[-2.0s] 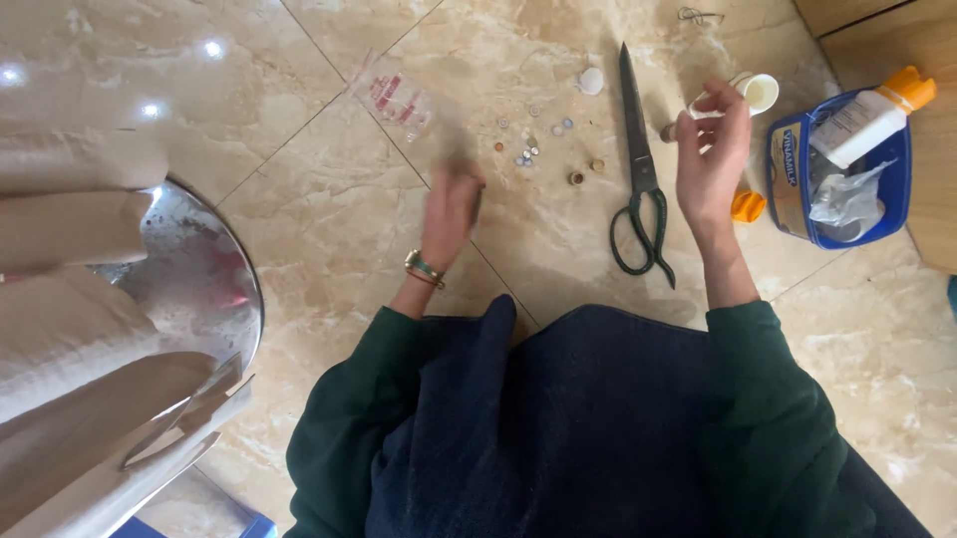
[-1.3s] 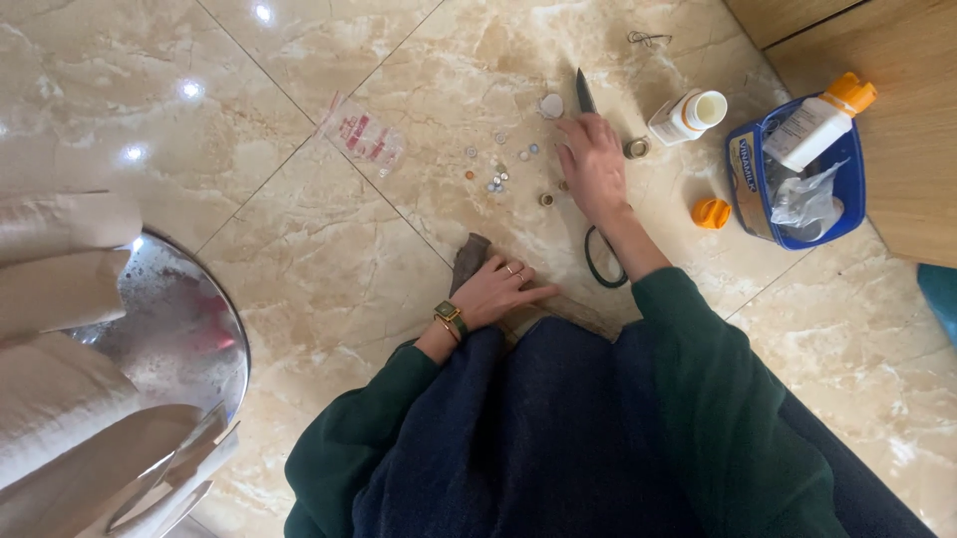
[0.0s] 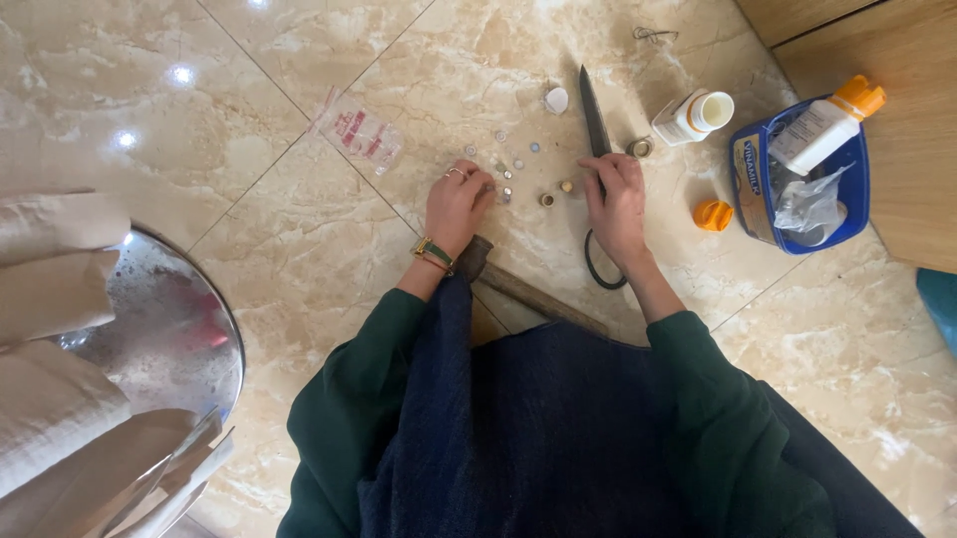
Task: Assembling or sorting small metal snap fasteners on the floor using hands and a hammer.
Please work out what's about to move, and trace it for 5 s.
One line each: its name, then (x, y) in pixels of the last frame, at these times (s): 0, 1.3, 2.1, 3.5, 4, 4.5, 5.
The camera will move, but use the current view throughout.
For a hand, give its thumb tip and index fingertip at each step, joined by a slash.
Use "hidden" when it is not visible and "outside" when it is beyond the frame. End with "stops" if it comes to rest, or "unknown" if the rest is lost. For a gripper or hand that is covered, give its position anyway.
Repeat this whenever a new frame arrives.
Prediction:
clear plastic bag with red print: (359, 131) (359, 131) (359, 131) (407, 137) (510, 161) (413, 123) (401, 132)
small brass plunger: (567, 187) (582, 173) (569, 184) (560, 186) hidden hidden hidden
left hand: (493, 192)/(492, 185) (553, 195)/(549, 177) (548, 221)/(549, 207) (382, 152)/(380, 147) (480, 174)/(475, 164) (392, 150)/(380, 142) (471, 178)/(464, 162)
right hand: (587, 177)/(580, 164) (593, 175)/(574, 161) (571, 187)/(572, 175) (564, 191)/(566, 165) (545, 172)/(544, 190) (545, 156)/(542, 136) (522, 168)/(515, 159)

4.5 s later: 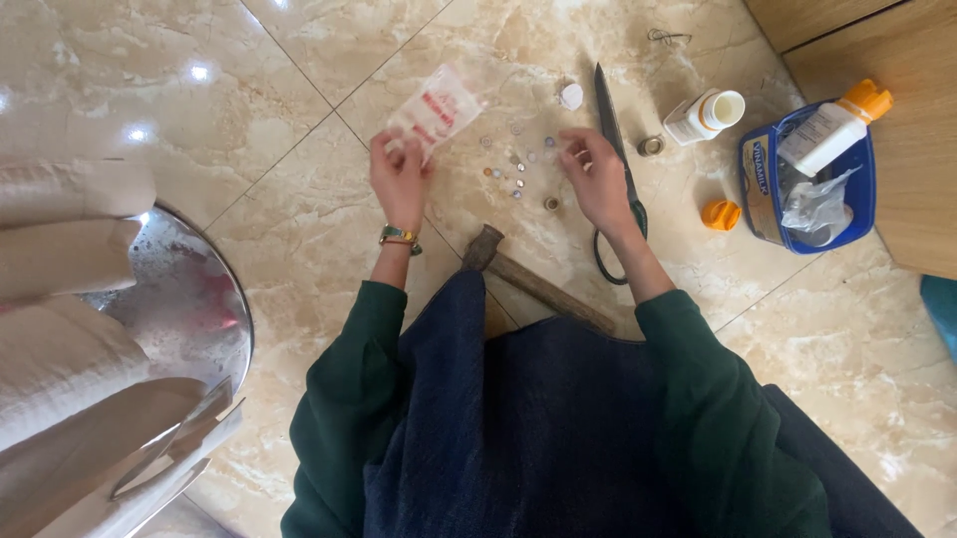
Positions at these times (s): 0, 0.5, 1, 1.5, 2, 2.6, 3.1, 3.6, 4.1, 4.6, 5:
clear plastic bag with red print: (434, 115) (413, 113) stops
left hand: (411, 142)/(400, 134) (488, 173)/(482, 156) (527, 197)/(526, 172) (581, 274)/(594, 260) (596, 353)/(595, 336) (596, 421)/(587, 421) (462, 342)/(453, 330) (450, 327)/(447, 328) (540, 220)/(554, 211) (529, 196)/(533, 185) (543, 196)/(542, 185)
right hand: (563, 154)/(561, 133) (539, 165)/(533, 155) (659, 170)/(657, 159) (652, 480)/(604, 422) (645, 519)/(592, 500) (648, 458)/(644, 435) (732, 319)/(699, 274) (607, 303)/(612, 277) (544, 238)/(535, 227) (542, 203)/(538, 187) (546, 204)/(542, 181)

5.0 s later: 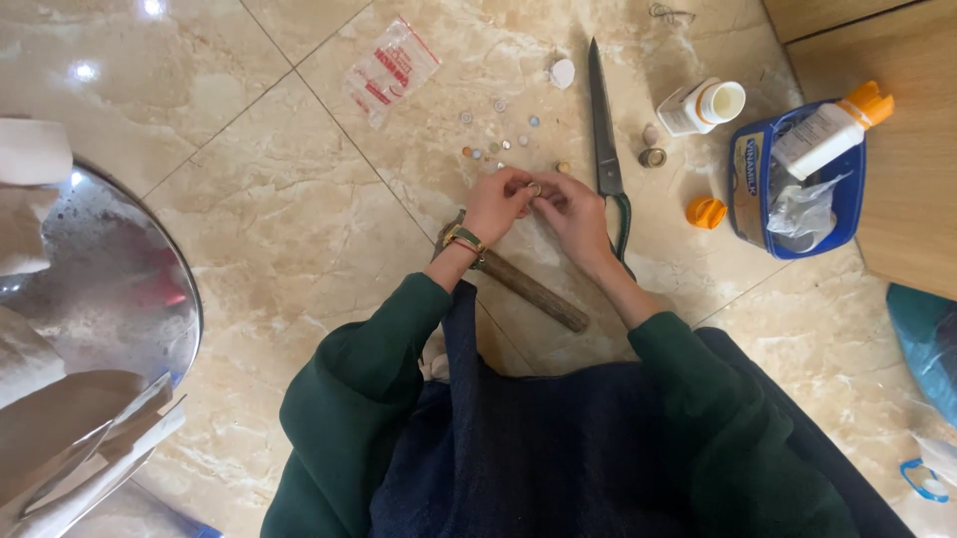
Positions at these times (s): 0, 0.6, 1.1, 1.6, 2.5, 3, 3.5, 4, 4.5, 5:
hollow brass die: (534, 188) (532, 184) (529, 188) (513, 153) (511, 142) (511, 142) (511, 142) (511, 142) (511, 142) hidden
white fabric disc: hidden hidden hidden hidden hidden hidden hidden hidden (564, 94) (511, 139)
left hand: (530, 191)/(530, 180) (523, 184)/(524, 173) (539, 205)/(535, 186) (514, 168)/(515, 150) (488, 177)/(475, 154) (482, 172)/(471, 156) (484, 172)/(474, 155) (484, 173)/(474, 155) (498, 166)/(492, 129) (496, 140)/(502, 136)
right hand: (535, 201)/(533, 177) (550, 165)/(542, 153) (526, 150)/(520, 141) (530, 139)/(524, 129) (531, 160)/(526, 148) (508, 170)/(515, 168) (556, 107)/(562, 103) (561, 86)/(568, 91) (560, 97)/(564, 101) (511, 145)/(514, 147)

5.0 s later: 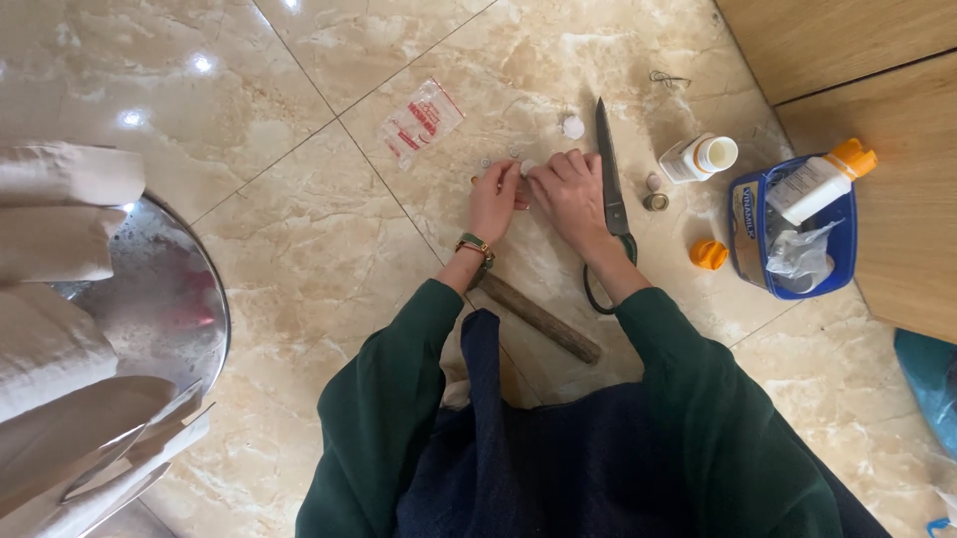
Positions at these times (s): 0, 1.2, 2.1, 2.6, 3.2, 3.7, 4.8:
small brass plunger: (572, 205) (572, 205) hidden hidden hidden (571, 204) (527, 168)
right hand: (528, 172)/(532, 174) (570, 211)/(578, 200) (550, 164)/(551, 158) (534, 171)/(534, 164) (568, 204)/(570, 189) (571, 207)/(574, 197) (535, 170)/(531, 160)

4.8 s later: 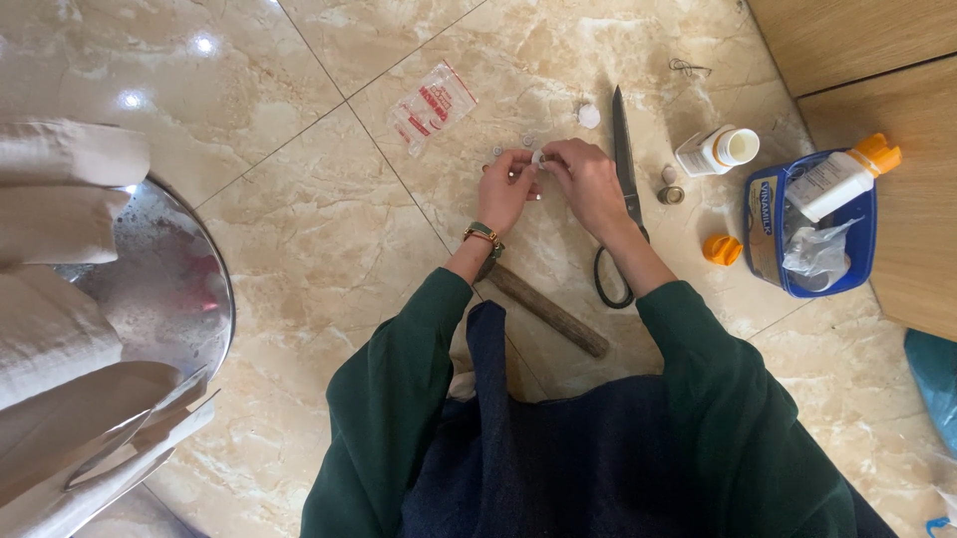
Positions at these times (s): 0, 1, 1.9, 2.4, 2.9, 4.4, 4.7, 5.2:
hollow brass die: hidden (536, 162) (542, 169) (537, 170) (534, 168) (542, 183) (535, 174) (535, 171)
small brass plunger: (541, 160) hidden (583, 196) hidden hidden hidden hidden hidden
left hand: (531, 165)/(532, 159) (534, 175)/(532, 161) (540, 180)/(541, 161) (537, 181)/(541, 162) (540, 176)/(540, 162) (546, 197)/(550, 169) (543, 184)/(541, 167) (541, 181)/(539, 163)
right hand: (549, 162)/(545, 151) (544, 162)/(540, 155) (586, 169)/(590, 156) (549, 171)/(543, 160) (546, 170)/(539, 160) (578, 129)/(577, 121) (577, 90)/(578, 88) (581, 82)/(581, 86)

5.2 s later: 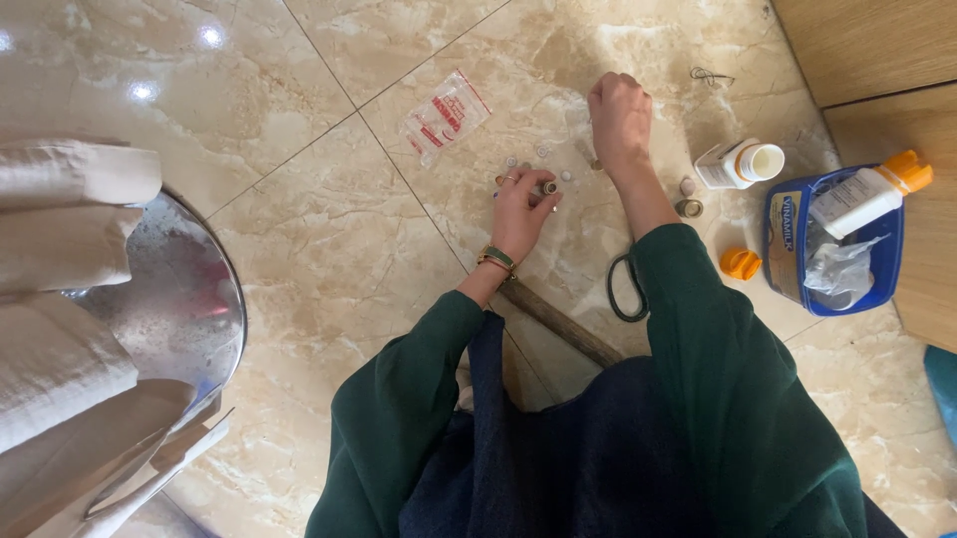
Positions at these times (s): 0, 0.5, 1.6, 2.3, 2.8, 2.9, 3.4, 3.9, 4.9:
wooden-handled hammer: (546, 312) (546, 312) (546, 312) (546, 312) (546, 308) (571, 309) (597, 250) (608, 236) (574, 337)
left hand: (555, 197)/(553, 179) (553, 199)/(552, 181) (557, 199)/(553, 182) (557, 206)/(549, 174) (542, 218)/(545, 184) (546, 215)/(549, 184) (556, 211)/(553, 194) stops
right hand: (598, 97)/(599, 100) (558, 189)/(558, 189) (568, 191)/(559, 182) (555, 206)/(558, 182) (533, 308)/(536, 284) (550, 305)/(552, 289) (566, 226)/(588, 225) (572, 209)/(593, 209) (549, 209)/(553, 189)

